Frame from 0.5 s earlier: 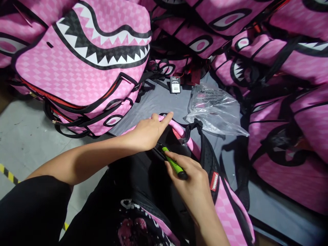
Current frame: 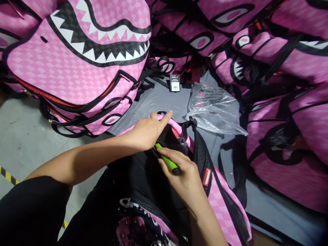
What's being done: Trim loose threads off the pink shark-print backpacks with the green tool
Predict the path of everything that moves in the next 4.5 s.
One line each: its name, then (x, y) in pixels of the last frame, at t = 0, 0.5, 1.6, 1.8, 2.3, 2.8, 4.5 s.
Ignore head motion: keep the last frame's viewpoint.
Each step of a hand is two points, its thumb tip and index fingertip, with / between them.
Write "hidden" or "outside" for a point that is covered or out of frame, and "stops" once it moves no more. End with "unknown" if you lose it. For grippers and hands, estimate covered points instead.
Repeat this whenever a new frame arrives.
green thread-trimming tool: (168, 159) (167, 158) (168, 159) (169, 159) (167, 158) (171, 162) (223, 117)
pink shark-print backpack: (174, 184) (175, 184) (174, 182) (173, 181) (174, 181) (176, 183) (184, 152)
right hand: (159, 159)/(156, 150) (160, 156)/(156, 149) (163, 157)/(159, 150) (164, 158)/(160, 151) (162, 155)/(159, 149) (163, 156)/(159, 150) (195, 113)/(200, 112)

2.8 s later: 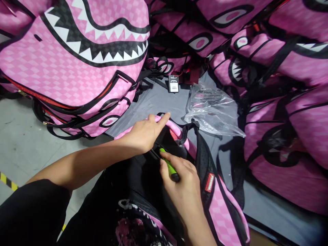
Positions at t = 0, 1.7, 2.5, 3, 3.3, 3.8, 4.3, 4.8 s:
green thread-trimming tool: (169, 165) (221, 118) (262, 187) (238, 239) (196, 173) (199, 164) (194, 159) (177, 154)
pink shark-print backpack: (174, 186) (182, 154) (171, 194) (169, 213) (161, 189) (161, 183) (161, 184) (162, 188)
black card tag with pink bear: hidden hidden (221, 169) (178, 182) (171, 148) hidden hidden hidden
left hand: (149, 135)/(167, 114) (147, 131)/(165, 113) (164, 136)/(173, 114) (171, 175)/(173, 180) (137, 149)/(130, 125) (137, 148)/(130, 133) (136, 148)/(129, 132) (133, 148)/(127, 133)
right hand: (160, 159)/(157, 152) (193, 113)/(197, 112) (240, 167)/(220, 165) (213, 203)/(196, 198) (189, 161)/(178, 155) (166, 154)/(159, 154) (161, 155)/(156, 155) (143, 148)/(140, 146)

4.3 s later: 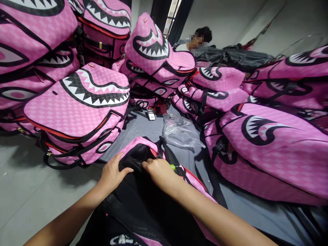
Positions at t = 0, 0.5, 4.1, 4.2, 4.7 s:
green thread-trimming tool: (173, 167) (160, 165) (235, 217) (221, 209) (235, 232)
pink shark-print backpack: (154, 195) (151, 195) (276, 106) stops
pink shark-print backpack: (81, 104) (81, 104) (143, 136) (150, 166) (149, 168)
left hand: (130, 168)/(123, 154) (128, 167)/(121, 155) (93, 154)/(94, 144) (110, 172)/(111, 167) (150, 209)/(159, 194)
right hand: (150, 169)/(146, 170) (136, 164)/(134, 163) (214, 203)/(204, 181) (208, 202)/(197, 184) (194, 196)/(192, 193)

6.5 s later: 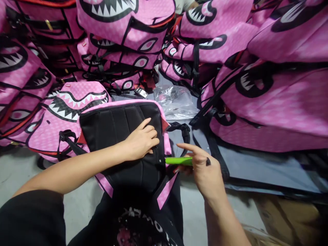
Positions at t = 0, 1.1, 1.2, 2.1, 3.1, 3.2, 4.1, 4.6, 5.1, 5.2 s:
green thread-trimming tool: (182, 161) (175, 153) (176, 152) (173, 145) (173, 151) (176, 151) (200, 196) (178, 184) (163, 181) (161, 176)
pink shark-print backpack: (126, 147) (122, 145) (123, 144) (124, 146) (123, 143) (124, 143) (124, 165) (160, 193) (158, 175) (163, 165)
left hand: (153, 151)/(154, 143) (154, 150)/(152, 148) (154, 150)/(152, 148) (154, 150)/(153, 148) (154, 150)/(152, 149) (154, 150)/(152, 149) (151, 164)/(144, 152) (139, 165)/(139, 161) (145, 148)/(153, 118) (149, 146)/(156, 116)
right hand: (189, 152)/(176, 148) (163, 148)/(163, 148) (162, 148)/(163, 148) (160, 143)/(161, 147) (162, 147)/(163, 148) (162, 147)/(163, 148) (176, 181)/(182, 165) (164, 172)/(156, 167) (156, 169)/(148, 171) (158, 168)/(150, 171)

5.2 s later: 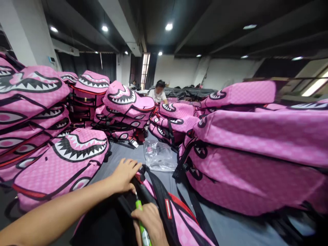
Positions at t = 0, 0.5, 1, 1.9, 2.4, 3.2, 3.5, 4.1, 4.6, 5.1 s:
green thread-trimming tool: (142, 224) (147, 232) (156, 212) (143, 202) (144, 204) stops
pink shark-print backpack: (146, 215) (148, 237) (147, 236) (138, 226) (137, 222) (139, 221) (137, 221) (139, 219) (139, 219) (140, 223)
left hand: (135, 193)/(143, 165) (133, 199)/(146, 167) (135, 193)/(143, 168) (131, 185)/(139, 167) (131, 181)/(139, 168) (133, 182)/(140, 169) (133, 183)/(140, 169) (135, 184)/(142, 170) (136, 186)/(141, 169) (133, 182)/(140, 169)
right hand: (141, 215)/(134, 217) (141, 222)/(135, 214) (146, 207)/(147, 197) (141, 204)/(135, 198) (143, 206)/(134, 201) (138, 204)/(138, 202) stops

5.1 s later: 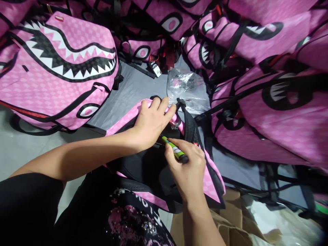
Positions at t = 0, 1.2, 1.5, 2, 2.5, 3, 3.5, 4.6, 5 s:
green thread-trimming tool: (175, 149) (161, 158) (159, 158) (150, 148) (143, 138) (144, 136) stops
pink shark-print backpack: (164, 161) (178, 180) (177, 177) (173, 167) (169, 158) (166, 158) (166, 159) (165, 157) (165, 156)
left hand: (159, 120)/(174, 105) (137, 128)/(168, 107) (130, 128)/(161, 102) (125, 125)/(148, 97) (128, 119)/(148, 97) (129, 117)/(147, 98) stops
right hand: (166, 145)/(166, 142) (157, 155)/(152, 150) (155, 156)/(150, 149) (144, 146)/(141, 140) (139, 138)/(135, 131) (140, 137)/(134, 130) stops

